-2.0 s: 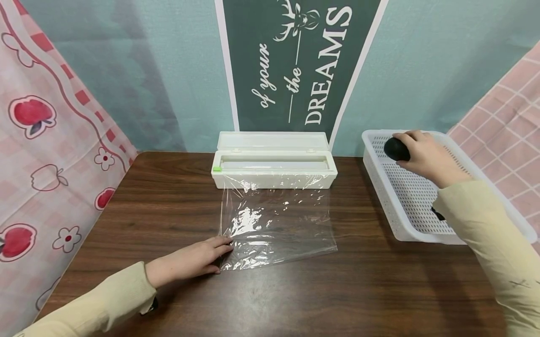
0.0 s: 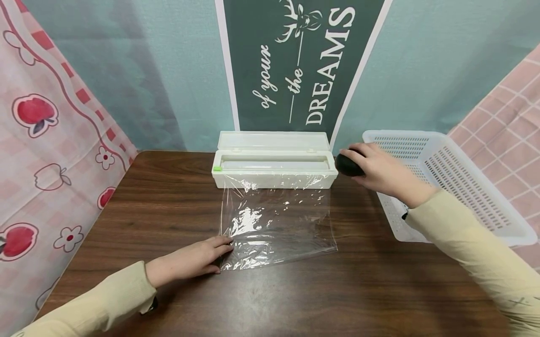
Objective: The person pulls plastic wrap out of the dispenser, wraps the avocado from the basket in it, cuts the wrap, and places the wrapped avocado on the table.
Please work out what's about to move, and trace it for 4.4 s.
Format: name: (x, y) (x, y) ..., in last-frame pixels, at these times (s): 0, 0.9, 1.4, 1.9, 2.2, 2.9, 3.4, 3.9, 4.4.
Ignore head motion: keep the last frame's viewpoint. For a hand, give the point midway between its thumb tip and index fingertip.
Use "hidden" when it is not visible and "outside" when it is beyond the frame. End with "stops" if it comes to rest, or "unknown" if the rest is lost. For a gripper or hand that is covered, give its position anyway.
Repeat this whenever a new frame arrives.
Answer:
dark green avocado: (351, 164) (329, 180) (314, 189) (304, 196) (297, 199) (285, 215) (278, 223) stops
right hand: (355, 164) (333, 181) (318, 191) (306, 198) (298, 203) (285, 218) (278, 226) (276, 230) (275, 231)

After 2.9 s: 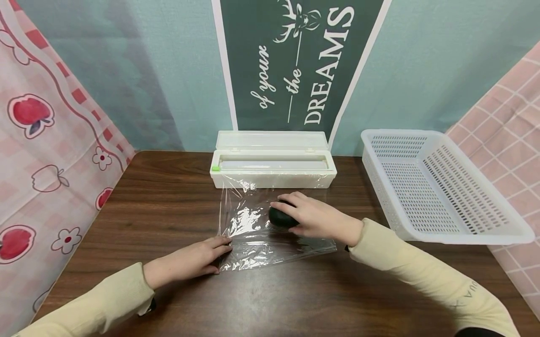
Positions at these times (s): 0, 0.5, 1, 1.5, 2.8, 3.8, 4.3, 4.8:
dark green avocado: (285, 216) (278, 224) stops
right hand: (286, 219) (279, 227) (276, 231) (276, 232) (276, 229) (300, 230) (318, 247) (322, 257)

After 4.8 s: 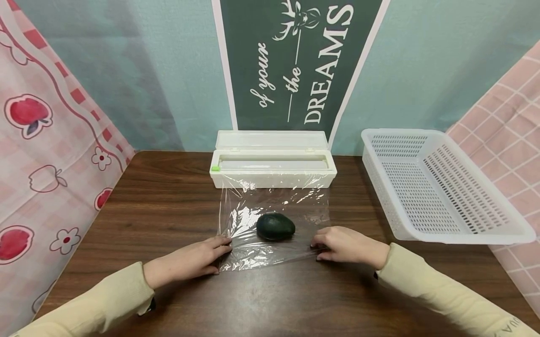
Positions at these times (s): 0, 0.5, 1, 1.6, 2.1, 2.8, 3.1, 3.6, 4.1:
right hand: (322, 257) (326, 263) (328, 263) (329, 264) (329, 262) (328, 258) (328, 257) (330, 250) (330, 244)

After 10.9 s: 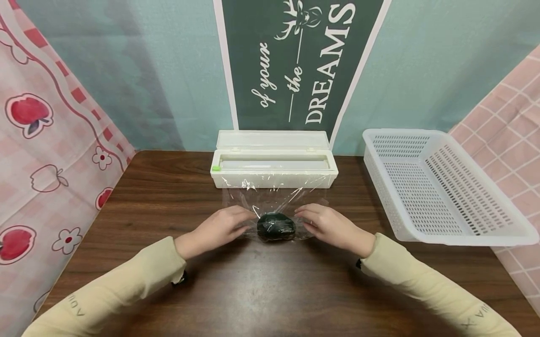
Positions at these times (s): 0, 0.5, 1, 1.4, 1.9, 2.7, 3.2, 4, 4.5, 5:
dark green avocado: (276, 227) (275, 226) (275, 223) (274, 220) (273, 216) (273, 213) (273, 208) stops
clear plastic wrap sheet: (275, 210) (275, 209) (275, 207) (275, 206) (274, 202) stops
left hand: (256, 224) (266, 228) (269, 225) (270, 221) (271, 217) (270, 213) (270, 207) (251, 215) (244, 211) (241, 210)
right hand: (305, 223) (293, 228) (290, 226) (287, 223) (286, 219) (285, 212) (284, 208) (285, 205) stops

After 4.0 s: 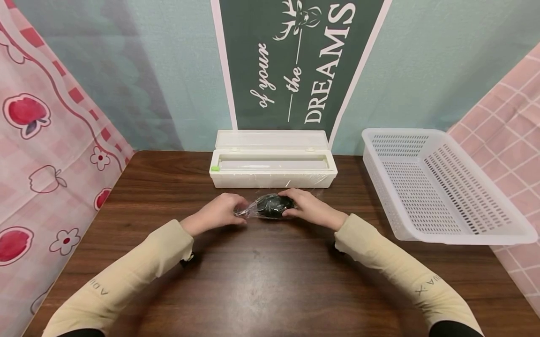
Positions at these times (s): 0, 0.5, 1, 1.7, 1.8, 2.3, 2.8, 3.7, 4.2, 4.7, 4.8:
left hand: (251, 216) (244, 211) (241, 211) (244, 215) (244, 215) (246, 214) (245, 214) (242, 199) (236, 183) (225, 168) (222, 165)
right hand: (285, 206) (286, 205) (288, 206) (287, 207) (287, 207) (286, 208) (286, 207) (283, 191) (275, 180) (260, 172) (257, 171)

